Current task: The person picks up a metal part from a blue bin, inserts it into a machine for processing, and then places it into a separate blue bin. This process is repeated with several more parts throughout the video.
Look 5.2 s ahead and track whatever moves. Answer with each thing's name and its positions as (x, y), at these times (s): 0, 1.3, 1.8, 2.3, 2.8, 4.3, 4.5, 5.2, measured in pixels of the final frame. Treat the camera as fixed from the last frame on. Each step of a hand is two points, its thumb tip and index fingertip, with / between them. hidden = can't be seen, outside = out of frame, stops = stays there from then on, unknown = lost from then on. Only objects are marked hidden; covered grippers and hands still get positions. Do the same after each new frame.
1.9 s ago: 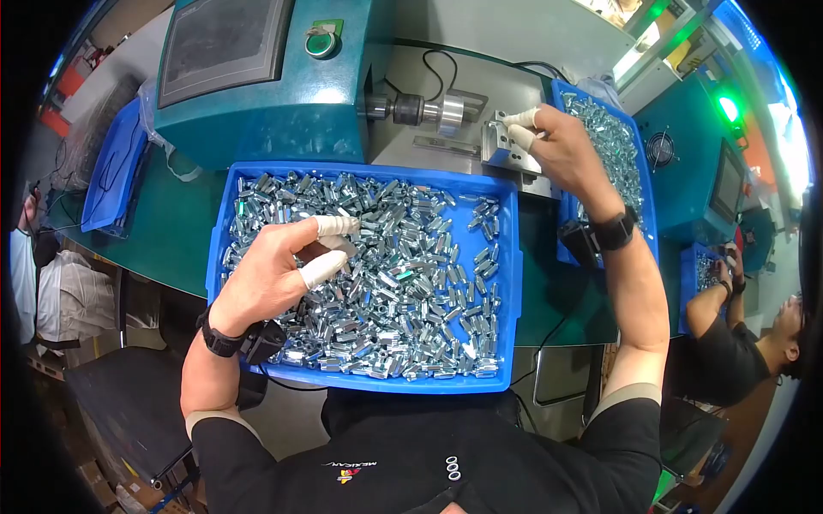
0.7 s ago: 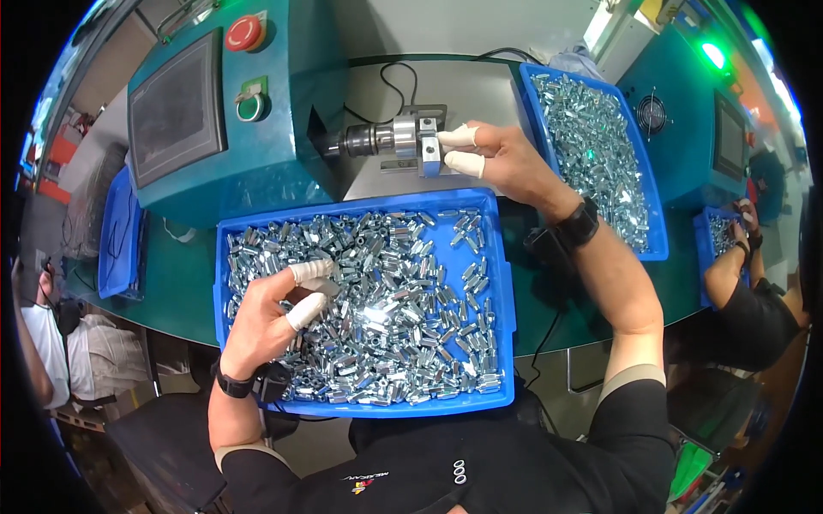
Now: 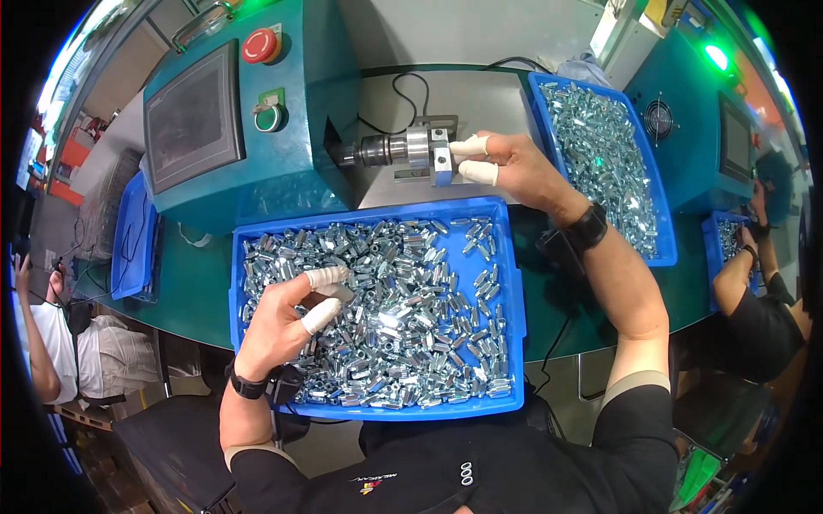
sliding metal fixture block: (440, 155) (479, 165) stops
small silver metal part: hidden hidden hidden (471, 226) (501, 182) (501, 118) (528, 125) (524, 115)
left hand: (332, 304)/(340, 271) (343, 298)/(348, 269) (370, 284)/(370, 252) (359, 281)/(361, 253) (365, 284)/(366, 258) (345, 290)/(349, 262) (351, 285)/(354, 257) (347, 279)/(350, 253)
right hand: (461, 169)/(446, 149) (621, 163)/(629, 149) (494, 240)/(494, 235) (477, 233)/(473, 227) (507, 189)/(507, 182) (500, 136)/(495, 117) (538, 125)/(523, 124) (539, 105)/(522, 114)

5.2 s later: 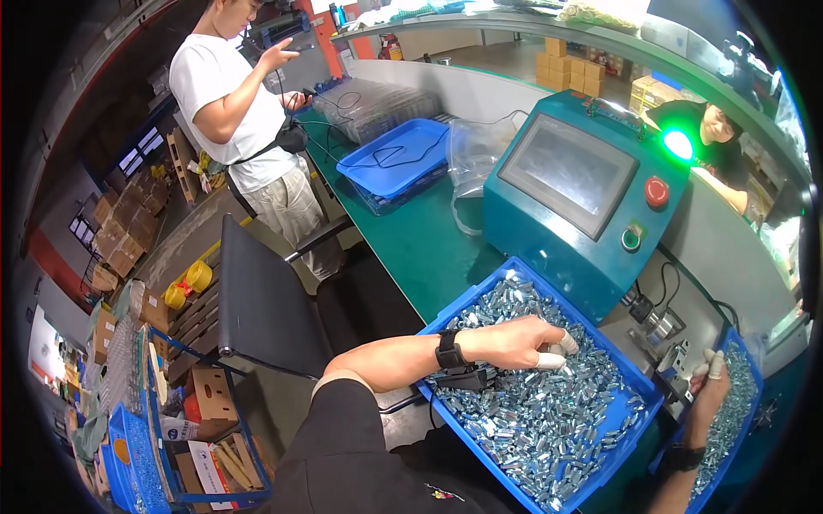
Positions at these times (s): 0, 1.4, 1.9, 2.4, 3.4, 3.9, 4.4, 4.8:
sliding metal fixture block: (671, 364) (672, 360) (673, 356) (663, 343) (666, 343) (668, 361) stops
small silver metal part: (707, 355) (676, 358) (676, 355) (665, 342) (667, 343) hidden hidden hidden
left hand: (563, 364)/(570, 350) (538, 367)/(557, 354) (538, 369)/(559, 357) (536, 367)/(557, 355) (536, 362)/(549, 349) (541, 366)/(555, 351) (545, 367)/(561, 353) (548, 372)/(565, 357)
right hand: (720, 355)/(706, 353) (673, 373)/(675, 356) (669, 371)/(668, 354) (664, 360)/(659, 344) (667, 360)/(666, 337) (677, 346)/(684, 333) (689, 357)/(708, 335) (683, 427)/(699, 404)

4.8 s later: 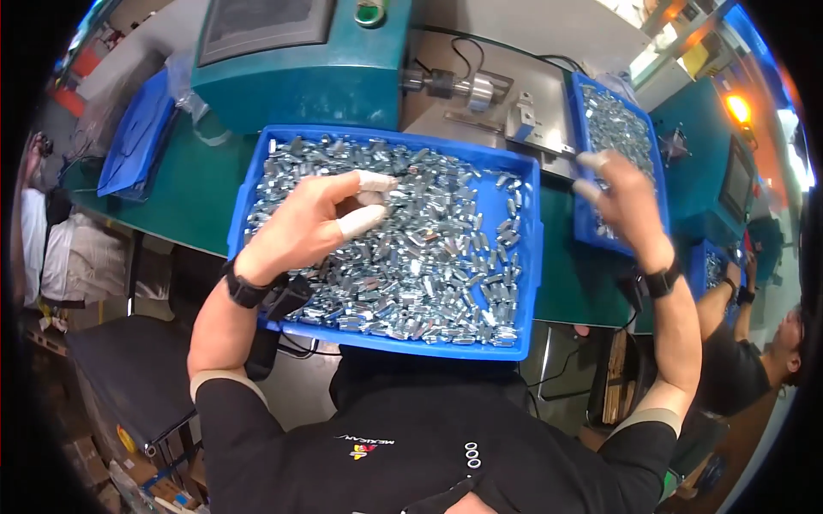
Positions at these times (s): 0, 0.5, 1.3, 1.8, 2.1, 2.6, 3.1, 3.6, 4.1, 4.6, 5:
sliding metal fixture block: (521, 118) (521, 118) (521, 118) (527, 126) (527, 123) (527, 125) (511, 118) (504, 115) stops
small silver metal part: hidden hidden (539, 112) (528, 111) (528, 109) (533, 119) (517, 114) (511, 113) stops
left hand: (383, 216)/(393, 188) (410, 212)/(408, 188) (382, 214)/(389, 189) (379, 214)/(388, 189) (379, 214)/(389, 190) (377, 216)/(389, 190) (374, 217)/(388, 191) (371, 219)/(383, 193) (374, 219)/(382, 192) (370, 217)/(378, 195) (366, 217)/(376, 194)
right hand: (591, 189)/(595, 160) (527, 238)/(519, 230) (547, 118)/(546, 108) (537, 120)/(536, 108) (535, 129)/(537, 109) (533, 138)/(530, 122) (521, 131)/(511, 114) (523, 129)/(506, 118) (521, 134)/(505, 119) (518, 123)/(502, 116) (518, 121)/(502, 115)

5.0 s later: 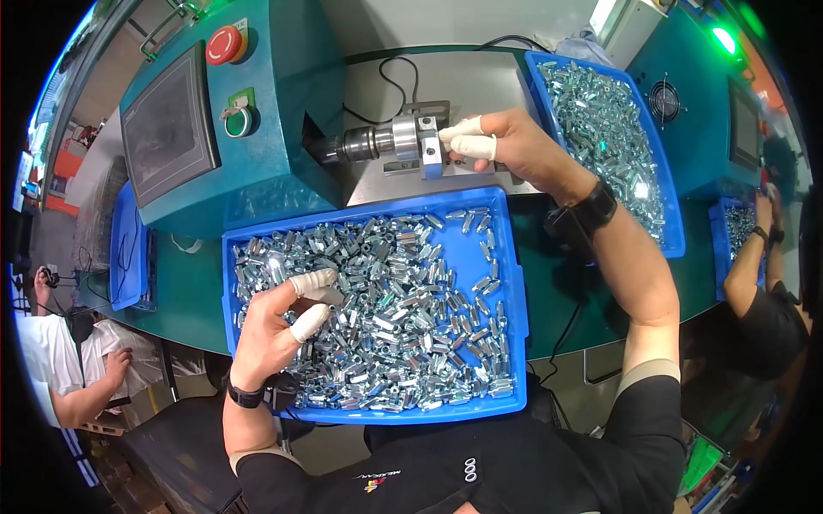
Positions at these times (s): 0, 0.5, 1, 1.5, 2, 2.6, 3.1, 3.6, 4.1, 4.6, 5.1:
sliding metal fixture block: (430, 146) (456, 145) (465, 147) (468, 147) (468, 147) (468, 147) (468, 147) (465, 147) (433, 146) stops
small silver metal part: (441, 137) (466, 123) hidden hidden hidden hidden hidden hidden hidden hidden hidden
small silver metal part: hidden hidden hidden hidden (472, 219) (470, 118) (468, 120) (474, 131) (445, 133) stops
right hand: (454, 145)/(438, 140) (467, 130)/(459, 131) (448, 122)/(462, 89) (597, 145)/(607, 125) (496, 244)/(490, 237) (474, 123)/(476, 110) (478, 130)/(480, 114) (474, 150)/(474, 132) (452, 151)/(440, 134) (449, 153)/(433, 139) (449, 151)/(433, 140)

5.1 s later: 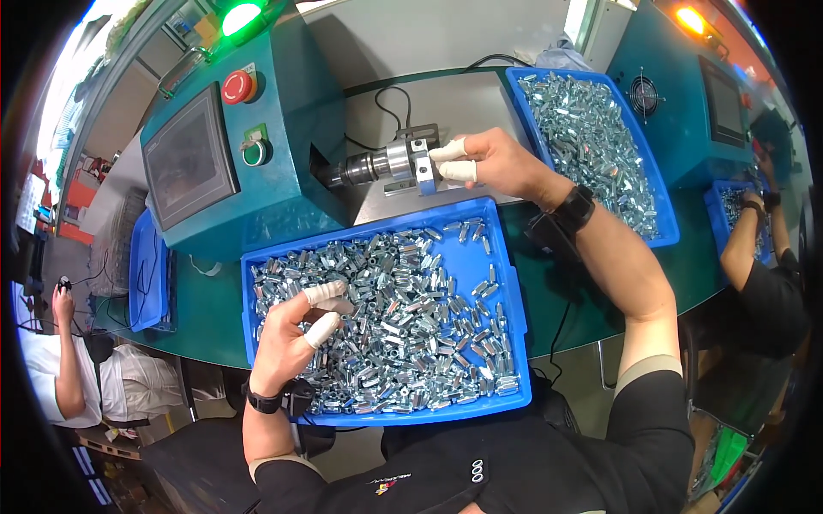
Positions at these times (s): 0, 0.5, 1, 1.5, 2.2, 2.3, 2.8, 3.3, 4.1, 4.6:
sliding metal fixture block: (423, 166) (461, 163) (453, 172) (453, 172) (453, 172) (453, 172) (453, 172) (449, 167) (451, 167) (428, 168)
small silver metal part: (433, 155) (475, 122) hidden hidden hidden hidden hidden hidden hidden hidden
small silver metal part: hidden hidden hidden hidden (488, 231) (501, 199) (461, 137) (455, 137) (462, 147) (444, 154)
left hand: (333, 317)/(339, 287) (336, 312)/(341, 283) (342, 308)/(347, 280) (349, 310)/(353, 280) (363, 305)/(365, 276) (364, 303)/(365, 271) (348, 310)/(352, 285) (343, 315)/(347, 286) stops
right hand: (440, 169)/(426, 161) (465, 128)/(471, 132) (468, 131)/(478, 95) (499, 262)/(490, 243) (497, 237)/(497, 225) (505, 204)/(502, 195) (471, 144)/(470, 135) (466, 146)/(467, 137) (470, 166)/(468, 144) (451, 178)/(444, 157)

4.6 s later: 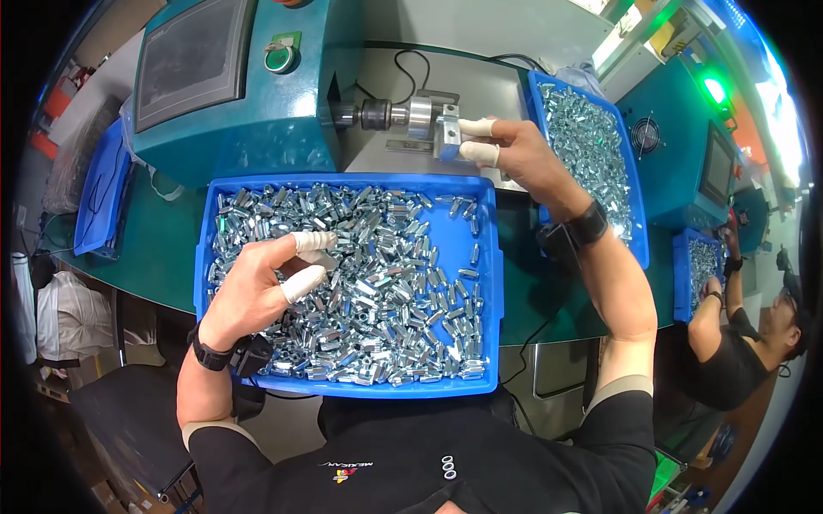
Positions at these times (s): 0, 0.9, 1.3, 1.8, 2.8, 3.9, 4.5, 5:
sliding metal fixture block: (449, 132) (441, 130) (450, 131) (471, 141) (472, 138) (472, 138) (470, 139) (451, 133)
small silver metal part: hidden hidden hidden hidden (467, 237) (476, 113) (478, 127) (461, 125)
left hand: (317, 272)/(330, 239) (306, 271)/(315, 240) (304, 266)/(313, 237) (307, 260)/(320, 230) (319, 262)/(331, 230) stops
right hand: (462, 150)/(455, 130) (455, 158)/(439, 131) (467, 136)/(455, 129) (453, 117)/(471, 97) (476, 270)/(475, 261) (484, 123)/(484, 111) (479, 144)/(478, 130) (465, 143)/(455, 128)

